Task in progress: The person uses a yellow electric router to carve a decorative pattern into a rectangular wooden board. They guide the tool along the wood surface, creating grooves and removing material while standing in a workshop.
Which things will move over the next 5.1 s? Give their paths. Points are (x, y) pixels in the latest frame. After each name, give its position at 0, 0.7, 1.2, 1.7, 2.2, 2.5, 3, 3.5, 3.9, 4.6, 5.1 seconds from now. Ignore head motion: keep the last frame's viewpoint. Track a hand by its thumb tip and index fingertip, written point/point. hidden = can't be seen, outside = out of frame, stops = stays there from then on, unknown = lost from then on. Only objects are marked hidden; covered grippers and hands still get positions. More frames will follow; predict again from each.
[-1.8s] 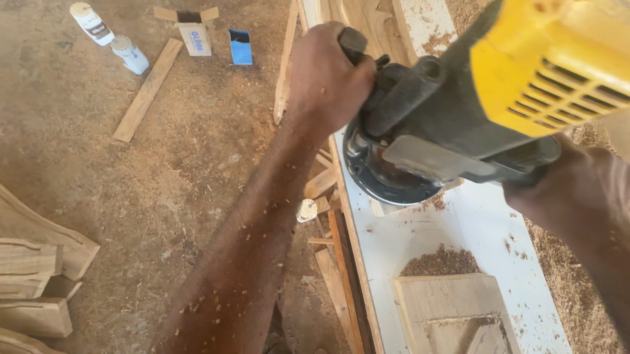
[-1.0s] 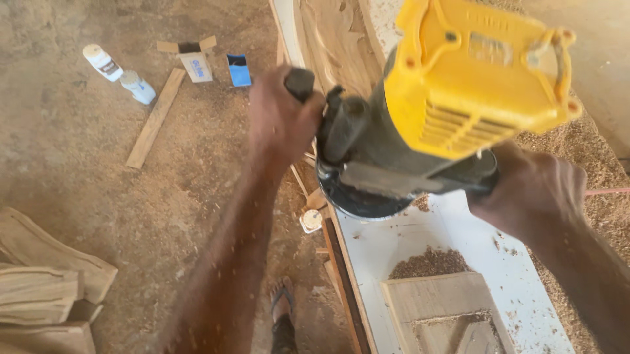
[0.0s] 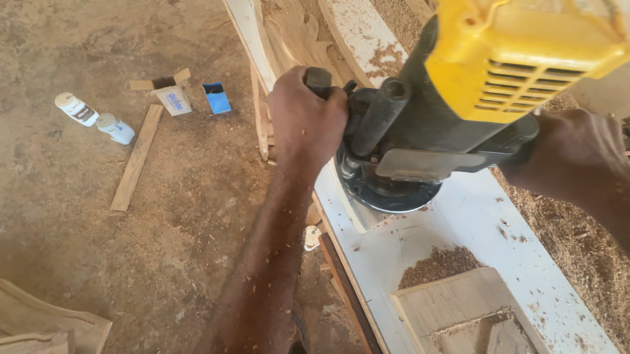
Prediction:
yellow and black electric router: (458, 103) (470, 123) (440, 122) (422, 120) (397, 114) (377, 108) (338, 92) (313, 81) (296, 72) (301, 93) (296, 92)
left hand: (331, 94)/(324, 88) (336, 109)/(330, 106) (316, 112)/(311, 114) (291, 111)/(283, 124) (271, 107)/(265, 124) (256, 103)/(247, 120) (244, 70)/(230, 101) (223, 63)/(218, 78) (212, 61)/(204, 58) (219, 80)/(216, 99) (221, 75)/(219, 92)
right hand: (508, 153)/(517, 139) (513, 164)/(519, 116) (508, 157)/(517, 137) (493, 146)/(519, 146) (474, 135)/(479, 110) (458, 133)/(467, 108) (438, 119)/(454, 105) (429, 117)/(438, 100) (417, 106)/(429, 95) (430, 133)/(436, 117) (428, 130)/(431, 116)

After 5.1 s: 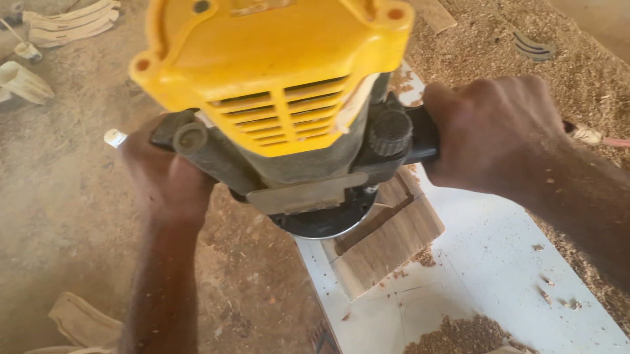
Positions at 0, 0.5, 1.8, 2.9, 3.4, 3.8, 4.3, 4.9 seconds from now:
yellow and black electric router: (285, 123) (241, 122) (223, 105) (239, 114) (222, 105) (217, 102) (207, 99) (248, 121)
left hand: (203, 119)/(207, 133) (174, 122)/(181, 127) (168, 110)/(168, 112) (175, 117)/(180, 105) (163, 109)/(170, 100) (161, 108)/(167, 104) (158, 115)/(163, 118) (184, 125)/(189, 123)
right hand: (448, 144)/(451, 127) (419, 150)/(420, 130) (393, 136)/(400, 118) (406, 142)/(410, 128) (398, 140)/(396, 115) (388, 135)/(395, 113) (383, 134)/(392, 108) (406, 144)/(405, 133)

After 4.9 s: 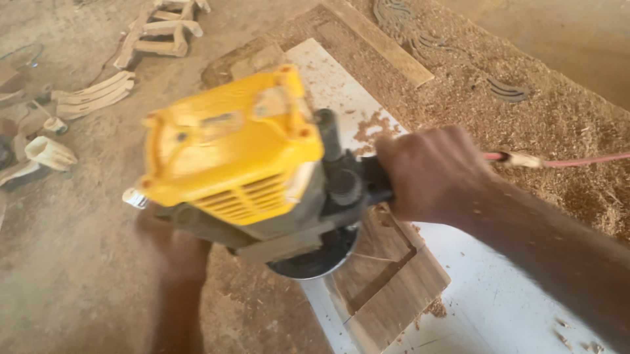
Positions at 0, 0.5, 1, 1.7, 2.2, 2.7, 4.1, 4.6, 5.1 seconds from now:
yellow and black electric router: (256, 182) (294, 173) (283, 162) (300, 151) (304, 147) (318, 139) (343, 126) (343, 128) (340, 136)
left hand: (198, 192)/(202, 188) (216, 186)/(222, 195) (207, 181)/(211, 194) (214, 175)/(214, 196) (219, 167)/(219, 187) (229, 166)/(230, 173) (243, 159)/(239, 169) (236, 166)/(232, 183) (234, 176)/(231, 189)
right hand: (406, 185)/(403, 175) (419, 175)/(418, 165) (405, 163)/(406, 152) (408, 162)/(414, 146) (412, 157)/(417, 144) (417, 155)/(425, 148) (429, 146)/(441, 136) (433, 148)/(437, 131) (432, 148)/(419, 125)

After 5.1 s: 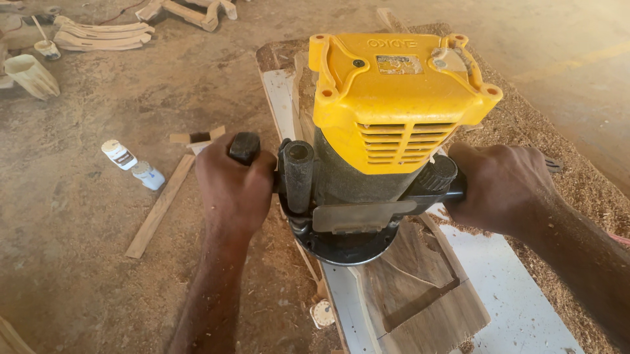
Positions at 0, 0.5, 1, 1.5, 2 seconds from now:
yellow and black electric router: (379, 152) (382, 156) (379, 158) (396, 136) (410, 138)
left hand: (262, 158)/(256, 170) (261, 163)/(256, 174) (264, 160)/(262, 171) (292, 128)/(284, 137) (295, 131)/(287, 143)
right hand: (456, 191)/(449, 166) (455, 189)/(450, 166) (452, 194)/(460, 183) (462, 196)/(477, 189) (475, 202)/(489, 188)

